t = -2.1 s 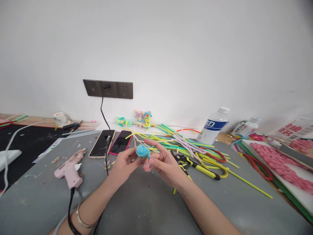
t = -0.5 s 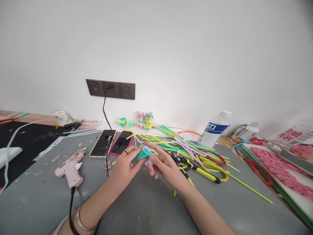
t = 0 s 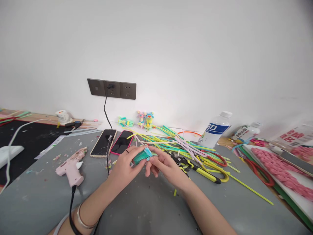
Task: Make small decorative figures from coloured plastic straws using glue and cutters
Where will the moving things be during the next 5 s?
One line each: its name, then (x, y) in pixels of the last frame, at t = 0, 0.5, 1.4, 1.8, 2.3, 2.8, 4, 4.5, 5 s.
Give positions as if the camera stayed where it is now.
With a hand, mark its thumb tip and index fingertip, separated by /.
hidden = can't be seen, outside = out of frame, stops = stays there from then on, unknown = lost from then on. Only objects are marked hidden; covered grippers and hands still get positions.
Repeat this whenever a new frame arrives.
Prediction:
teal and blue pipe-cleaner figure: (143, 155) (144, 157) (143, 156) (146, 160) (146, 161) (146, 157) (143, 156) (146, 161) (144, 161)
left hand: (143, 158)/(147, 148) (147, 161)/(147, 155) (140, 148)/(141, 149) (145, 153)/(143, 153) (146, 154)/(143, 156) (144, 156)/(145, 150) (142, 148)/(143, 147) (147, 157)/(146, 153) (147, 158)/(141, 154)
right hand: (149, 156)/(141, 148) (148, 158)/(142, 153) (152, 152)/(149, 149) (153, 156)/(150, 157) (153, 157)/(151, 161) (153, 157)/(156, 154) (155, 151)/(153, 144) (152, 155)/(151, 155) (150, 158)/(149, 156)

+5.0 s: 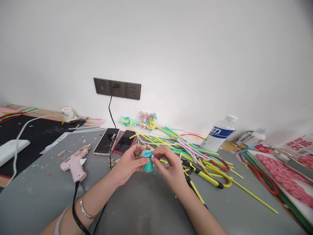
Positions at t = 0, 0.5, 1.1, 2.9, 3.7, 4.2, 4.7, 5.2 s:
teal and blue pipe-cleaner figure: (147, 161) (150, 161) (150, 163) (144, 155) (150, 157) (152, 161) stops
pink hot glue gun: (75, 164) (75, 164) (75, 164) (160, 145) (183, 165) (184, 169) stops
left hand: (150, 158)/(144, 154) (148, 155)/(145, 154) (150, 162)/(152, 150) (146, 152)/(137, 150) (148, 155)/(136, 155) (148, 159)/(134, 161) stops
right hand: (153, 158)/(152, 156) (156, 156)/(155, 158) (156, 156)/(156, 159) (165, 153)/(151, 157) (190, 175)/(176, 182) (189, 179)/(174, 182) (190, 179)/(171, 180) (191, 180)/(172, 183)

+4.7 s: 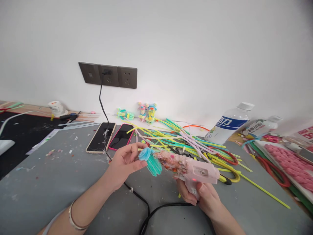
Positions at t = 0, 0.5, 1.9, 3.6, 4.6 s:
teal and blue pipe-cleaner figure: (151, 162) (151, 162) (149, 158) (152, 170) (151, 177)
pink hot glue gun: (192, 170) (191, 170) (187, 164) (24, 190) (32, 190)
black and yellow cutters: (200, 177) (200, 177) (200, 177) (200, 177) (196, 169)
left hand: (147, 161)/(130, 162) (147, 162)/(130, 163) (148, 158)/(129, 161) (153, 170)/(146, 157) (146, 180)/(153, 168)
right hand: (199, 183)/(175, 182) (199, 184)/(176, 186) (197, 170)/(179, 180) (23, 225)/(34, 181) (201, 185)/(205, 189)

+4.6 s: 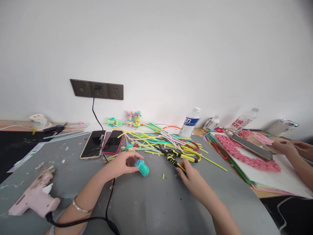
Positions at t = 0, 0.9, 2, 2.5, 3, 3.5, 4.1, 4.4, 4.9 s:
black and yellow cutters: (173, 156) (177, 157) (159, 166) (159, 167) stops
left hand: (139, 170)/(143, 161) (139, 170)/(141, 162) (138, 170)/(141, 161) (139, 169)/(141, 161) (139, 171)/(141, 161) (138, 173)/(140, 161) (138, 174)/(139, 164) (138, 173)/(137, 160) (137, 175)/(139, 161)
right hand: (178, 167)/(181, 170) (183, 170)/(183, 179) (166, 180)/(168, 182) stops

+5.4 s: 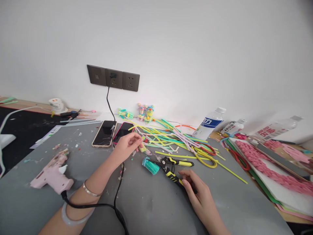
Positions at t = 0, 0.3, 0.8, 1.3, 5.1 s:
teal and blue pipe-cleaner figure: (151, 166) (151, 166) (151, 165) (151, 166) (151, 157)
left hand: (144, 140)/(142, 144) (140, 134)/(139, 140) (147, 170)/(148, 156) (146, 170)/(148, 161) (146, 164)/(144, 157)
right hand: (184, 178)/(180, 177) (194, 168)/(189, 171) (179, 185)/(185, 185) (182, 184)/(183, 187) unknown

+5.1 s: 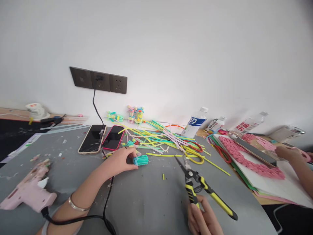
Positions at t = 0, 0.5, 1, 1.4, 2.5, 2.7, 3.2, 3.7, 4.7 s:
black and yellow cutters: hidden hidden (162, 175) (158, 175) (158, 176) (159, 176) (158, 177) (157, 178) (155, 179)

